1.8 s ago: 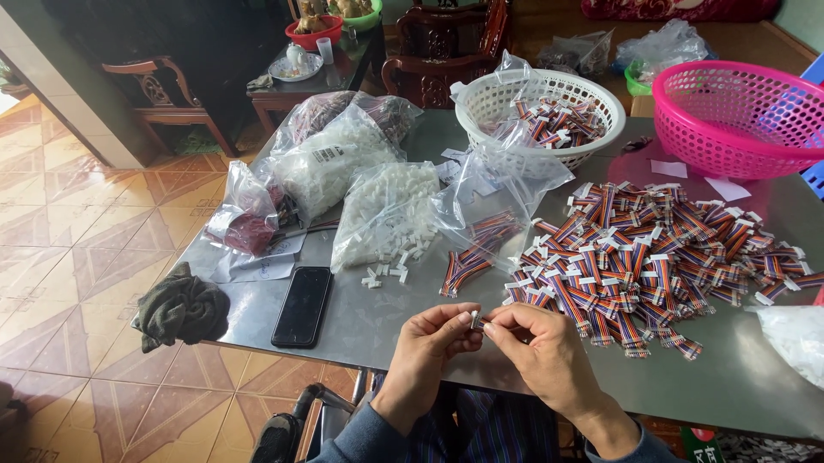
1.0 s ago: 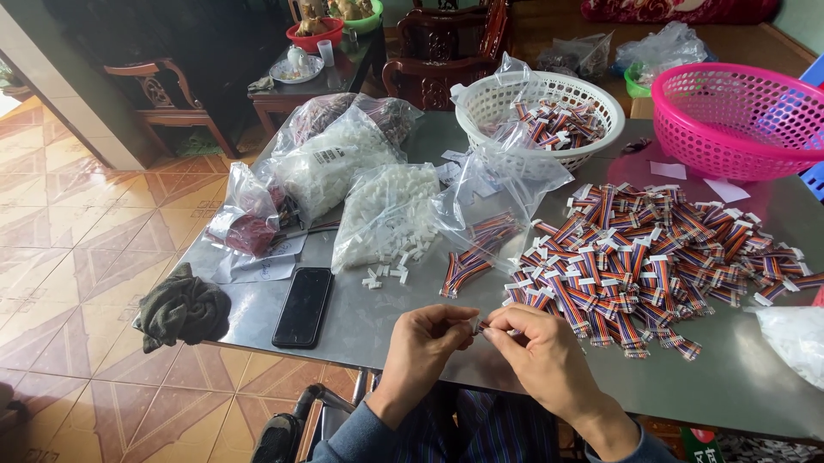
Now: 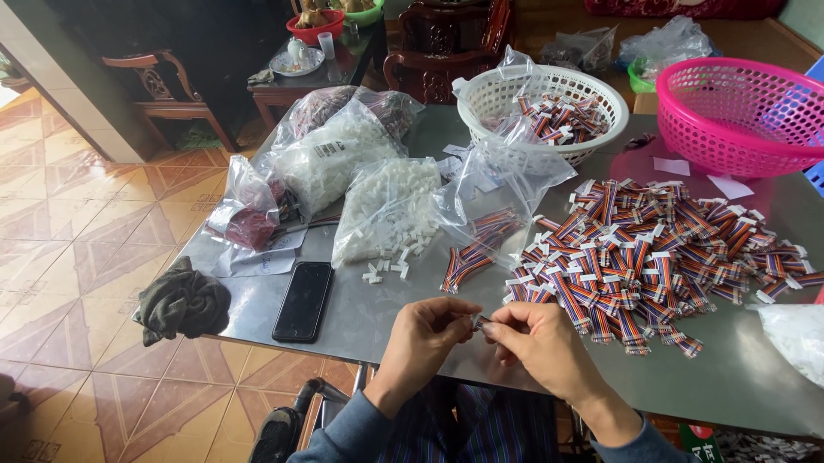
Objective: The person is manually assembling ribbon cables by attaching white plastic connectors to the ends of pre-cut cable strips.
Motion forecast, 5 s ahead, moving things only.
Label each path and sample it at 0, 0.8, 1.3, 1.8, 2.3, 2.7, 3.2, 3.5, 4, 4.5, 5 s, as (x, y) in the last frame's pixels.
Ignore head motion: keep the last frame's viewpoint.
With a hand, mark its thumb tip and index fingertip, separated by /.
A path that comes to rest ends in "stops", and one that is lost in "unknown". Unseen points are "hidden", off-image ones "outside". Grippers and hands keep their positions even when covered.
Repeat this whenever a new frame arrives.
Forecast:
striped ribbon cable: (488, 327) (483, 323) (474, 333) (476, 337) (512, 315) (515, 307) (503, 315) hidden hidden hidden hidden
white plastic connector: (478, 320) (474, 318) (471, 316) (468, 330) (496, 303) (497, 309) (496, 312) hidden hidden hidden hidden
striped ribbon cable: hidden hidden hidden hidden (456, 266) (455, 264) (465, 276) (495, 311) (488, 307) (493, 332) (487, 347)
left hand: (472, 320)/(482, 312) (467, 317)/(478, 309) (472, 313)/(473, 327) (467, 309)/(461, 333) (467, 287)/(446, 281) (438, 281)/(435, 285) (439, 291)/(437, 285) (487, 335)/(477, 320) (482, 325)/(480, 341) (483, 353)/(485, 363) (483, 314)/(480, 320)
right hand: (485, 327)/(489, 342) (481, 328)/(487, 330) (475, 324)/(471, 338) (471, 333)/(472, 341) (502, 313)/(509, 316) (498, 309)/(506, 294) (461, 310)/(471, 280) (485, 304)/(502, 327) (477, 326)/(472, 323) (486, 315)/(481, 312) (474, 327)/(466, 329)

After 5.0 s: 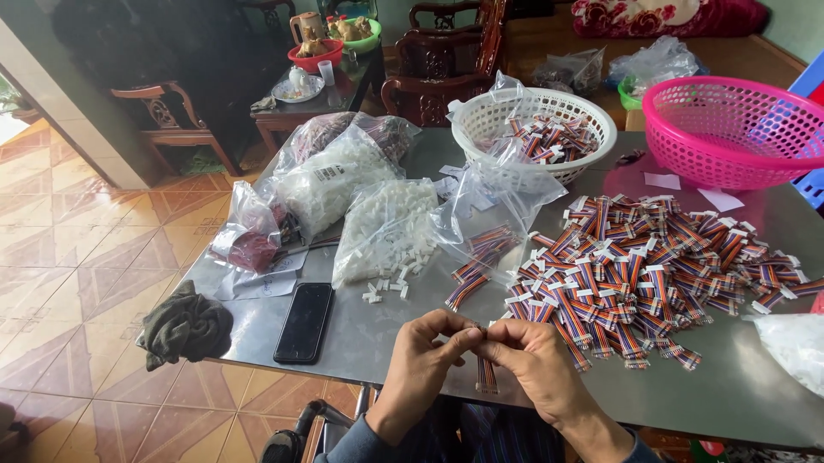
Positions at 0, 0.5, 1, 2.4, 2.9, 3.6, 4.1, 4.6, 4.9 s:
striped ribbon cable: (485, 364) (490, 369) (497, 378) (492, 325) (488, 333) (488, 339) (488, 342) (486, 336) (487, 335)
white plastic connector: hidden hidden hidden (450, 313) (474, 324) (478, 333) stops
left hand: (480, 331)/(477, 337) (482, 334)/(481, 337) (490, 342)/(479, 351) (451, 318)/(454, 312) (470, 323)/(478, 316) (473, 331)/(480, 324) (479, 338)/(479, 331) (472, 332)/(477, 326) (474, 331)/(479, 326)
right hand: (472, 344)/(465, 346) (471, 346)/(475, 363) (478, 356)/(481, 367) (489, 328)/(495, 346) (489, 337)/(485, 344) (487, 340)/(490, 357) (486, 342)/(490, 352) (487, 338)/(485, 344) (486, 335)/(482, 346)

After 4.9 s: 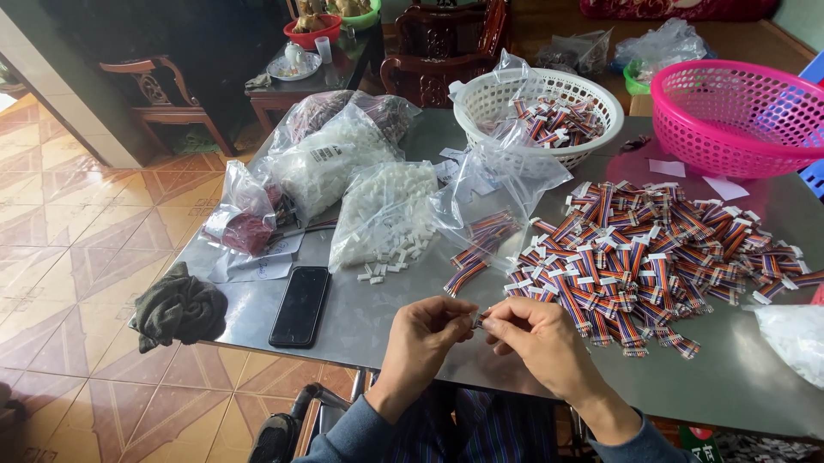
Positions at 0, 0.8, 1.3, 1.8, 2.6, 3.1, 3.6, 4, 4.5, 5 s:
striped ribbon cable: (485, 322) (484, 325) (474, 328) (471, 328) (472, 329) (486, 316) (512, 314) hidden hidden hidden
striped ribbon cable: (463, 277) (463, 277) (463, 277) (463, 277) (463, 277) (463, 277) (471, 283) (501, 304) (486, 308) (487, 329)
left hand: (472, 318)/(478, 312) (470, 321)/(478, 314) (470, 308)/(474, 322) (469, 304)/(471, 324) (467, 305)/(463, 326) (470, 304)/(462, 320) (445, 293)/(438, 302) (481, 326)/(482, 323) (483, 323)/(480, 337) (479, 347)/(473, 359)
right hand: (484, 322)/(480, 333) (480, 330)/(480, 339) (476, 323)/(474, 336) (476, 318)/(474, 340) (472, 327)/(473, 334) (482, 319)/(486, 334) (497, 307)/(500, 282) (484, 313)/(490, 324) (476, 324)/(471, 318) (477, 318)/(483, 330)

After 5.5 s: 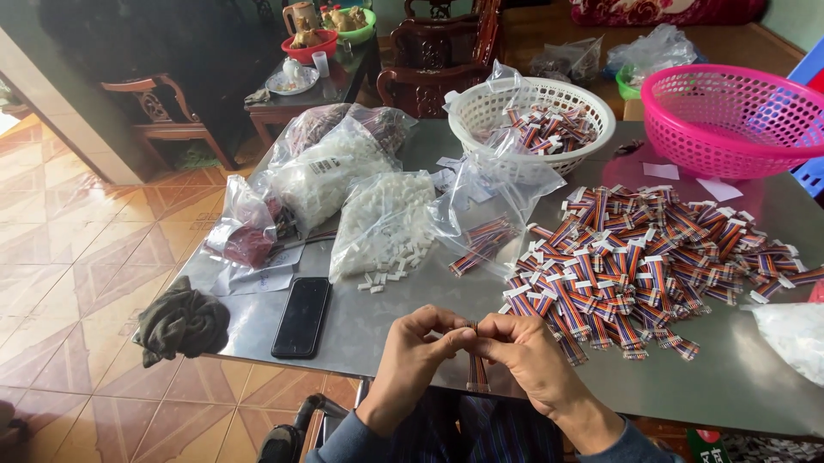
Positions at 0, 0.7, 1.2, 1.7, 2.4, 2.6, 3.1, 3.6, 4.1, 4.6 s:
striped ribbon cable: (476, 361) (483, 367) (493, 369) (472, 322) (487, 317) (479, 323) (482, 327) stops
white plastic connector: hidden hidden hidden hidden hidden (452, 313) (469, 320) (473, 324) (479, 332) (473, 328)
left hand: (473, 332)/(465, 333) (476, 331)/(470, 338) (477, 329)/(466, 339) (456, 320)/(454, 315) (402, 303)/(399, 299) (452, 315)/(454, 315) (466, 316)/(471, 314) (470, 321)/(475, 316) (471, 333)/(478, 322) (468, 327)/(474, 323)
right hand: (464, 340)/(479, 357) (471, 342)/(482, 359) (467, 345)/(477, 358) (474, 329)/(472, 337) (486, 321)/(498, 340) (483, 330)/(478, 335) (485, 332)/(481, 338) (484, 332)/(487, 349) (487, 333)/(487, 349) (483, 334)/(480, 343)

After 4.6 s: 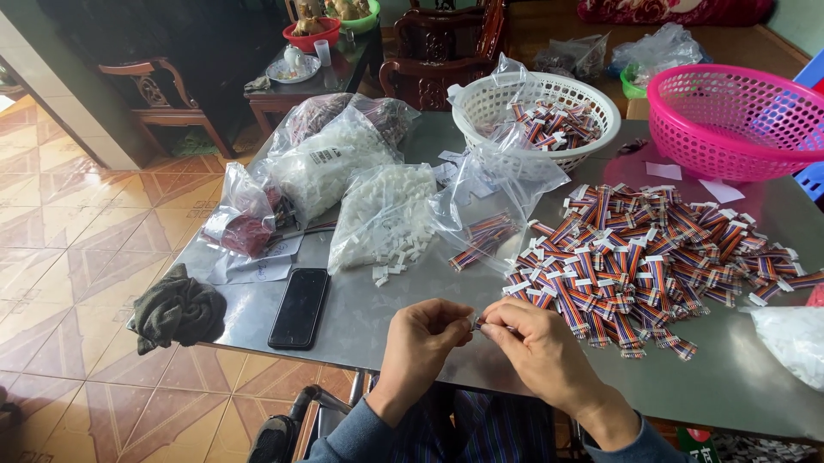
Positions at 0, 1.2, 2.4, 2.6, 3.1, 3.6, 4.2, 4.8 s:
striped ribbon cable: (484, 325) (482, 325) (473, 334) (469, 333) (472, 332) (474, 332) (476, 323) (520, 310)
white plastic connector: (474, 322) (472, 319) (473, 316) (467, 326) (467, 330) (468, 334) (470, 324) (504, 307)
left hand: (469, 321)/(474, 317) (466, 319)/(473, 314) (472, 313)/(474, 329) (464, 309)/(461, 331) (467, 309)/(461, 332) (470, 307)/(462, 329) (471, 302)/(473, 321) (449, 278)/(447, 278)
right hand: (484, 329)/(480, 337) (477, 329)/(479, 342) (472, 326)/(467, 340) (472, 325)/(464, 340) (472, 325)/(472, 337) (473, 335)/(479, 347) (474, 323)/(469, 331) (510, 312)/(524, 312)

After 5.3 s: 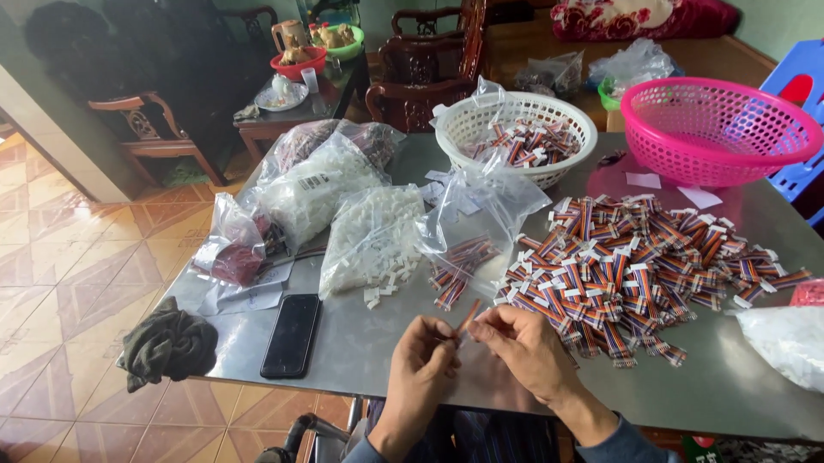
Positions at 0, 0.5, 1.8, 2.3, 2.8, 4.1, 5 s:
striped ribbon cable: (466, 320) (469, 325) (469, 383) (484, 392) (462, 341) (473, 339) (477, 340)
left hand: (450, 342)/(449, 338) (464, 344)/(466, 353) (465, 347)/(457, 351) (474, 352)/(463, 356) (459, 334)/(455, 344) (455, 327)/(463, 323) (460, 330)/(468, 327)
right hand: (470, 327)/(474, 339) (465, 339)/(464, 333) (453, 359)/(461, 373) (462, 366)/(471, 376) (457, 348)/(458, 358) (475, 346)/(472, 354) (476, 344)/(477, 358)

